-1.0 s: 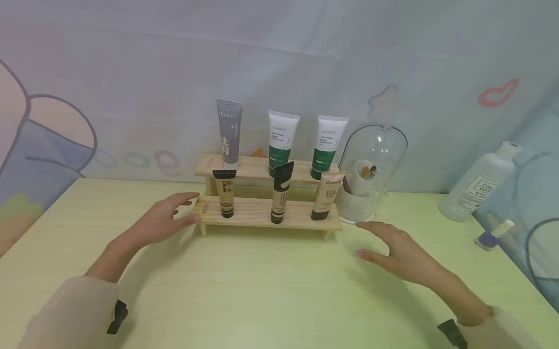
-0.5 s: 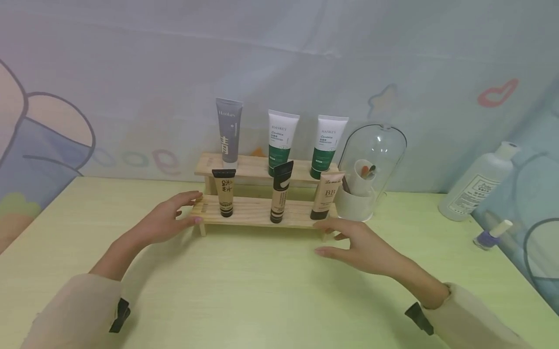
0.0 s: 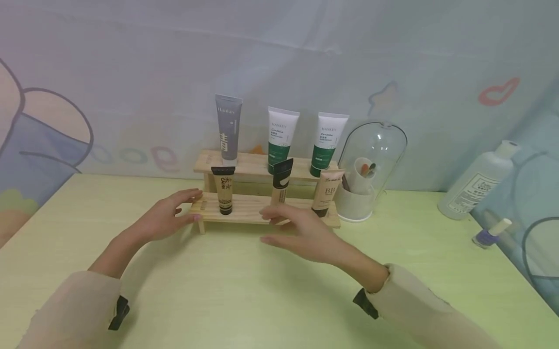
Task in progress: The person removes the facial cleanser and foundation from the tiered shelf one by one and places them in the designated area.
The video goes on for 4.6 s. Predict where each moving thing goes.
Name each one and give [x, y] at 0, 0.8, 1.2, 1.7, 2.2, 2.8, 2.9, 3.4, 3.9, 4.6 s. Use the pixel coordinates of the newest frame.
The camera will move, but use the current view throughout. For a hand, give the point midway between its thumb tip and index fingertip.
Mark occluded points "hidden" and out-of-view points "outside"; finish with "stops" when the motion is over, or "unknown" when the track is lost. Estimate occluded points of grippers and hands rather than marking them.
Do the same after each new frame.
short beige foundation tube with black cap: [224, 190] [224, 190] [224, 190] [224, 190] [224, 193] [230, 212] [234, 219] [275, 246] [329, 245] [396, 224]
right hand: [262, 224] [232, 199] [230, 193] [227, 188] [226, 190] [234, 209] [237, 216] [276, 241] [327, 239] [389, 217]

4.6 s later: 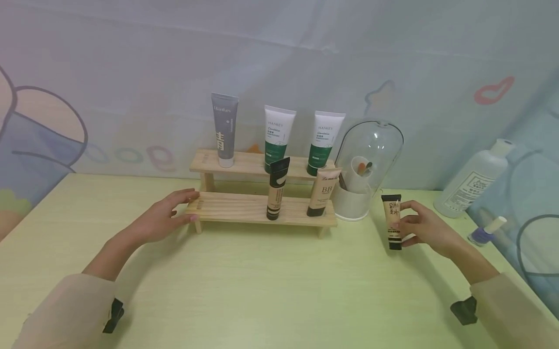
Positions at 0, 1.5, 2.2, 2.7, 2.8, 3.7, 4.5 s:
short beige foundation tube with black cap: [393, 222] [386, 213] [389, 216] stops
right hand: [386, 216] [377, 206] [383, 209] [389, 210] [389, 209] [345, 218] [296, 214]

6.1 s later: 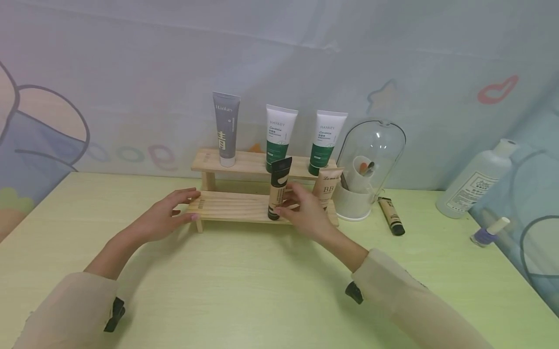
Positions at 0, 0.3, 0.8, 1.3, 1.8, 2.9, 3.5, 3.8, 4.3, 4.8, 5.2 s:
slim black and beige foundation tube: [278, 189] [279, 192] [290, 203] [322, 211] [370, 212] [411, 215] [407, 216] stops
right hand: [275, 197] [276, 199] [286, 208] [314, 216] [357, 217] [400, 216] [398, 216] [397, 214] [398, 215] [401, 217] [404, 214]

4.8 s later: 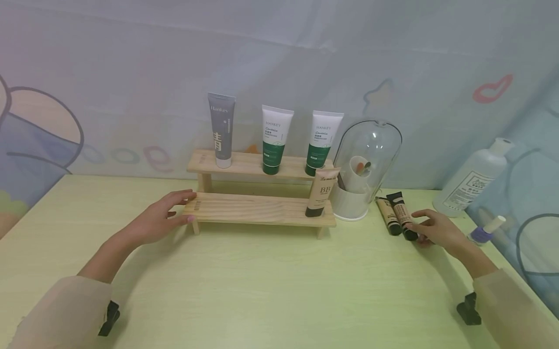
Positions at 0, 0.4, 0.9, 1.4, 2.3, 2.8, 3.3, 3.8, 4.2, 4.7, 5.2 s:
wide beige BB cream tube: [321, 193] [321, 193] [321, 193] [321, 193] [321, 193] [321, 193] [320, 193] [321, 194] [323, 194] [327, 196] [339, 198]
right hand: [398, 217] [401, 213] [380, 212] [360, 212] [328, 207] [320, 198] [317, 196] [318, 198] [319, 199] [325, 201] [336, 202]

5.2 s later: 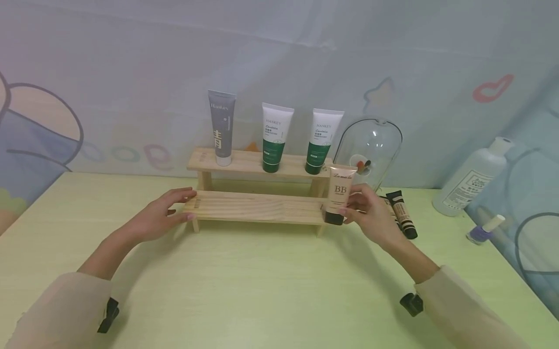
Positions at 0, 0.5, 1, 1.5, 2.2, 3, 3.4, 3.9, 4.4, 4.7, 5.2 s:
wide beige BB cream tube: [339, 195] [359, 199] [397, 203] [428, 204] [428, 218] [421, 221] [419, 219] stops
right hand: [336, 200] [355, 205] [391, 206] [422, 206] [421, 215] [415, 219] [412, 219] [414, 220] [419, 217] [415, 213] [392, 208]

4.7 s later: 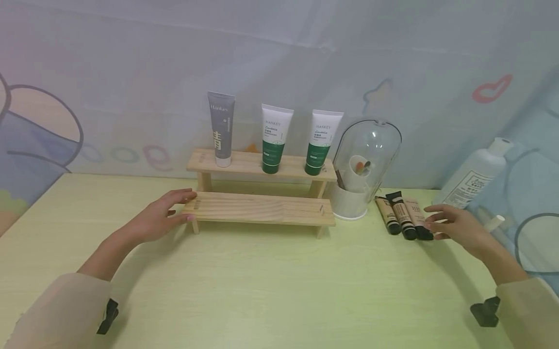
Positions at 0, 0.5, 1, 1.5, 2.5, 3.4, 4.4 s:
right hand: [415, 213] [392, 209] [367, 208] [346, 210] [295, 198] [244, 173] [227, 153]

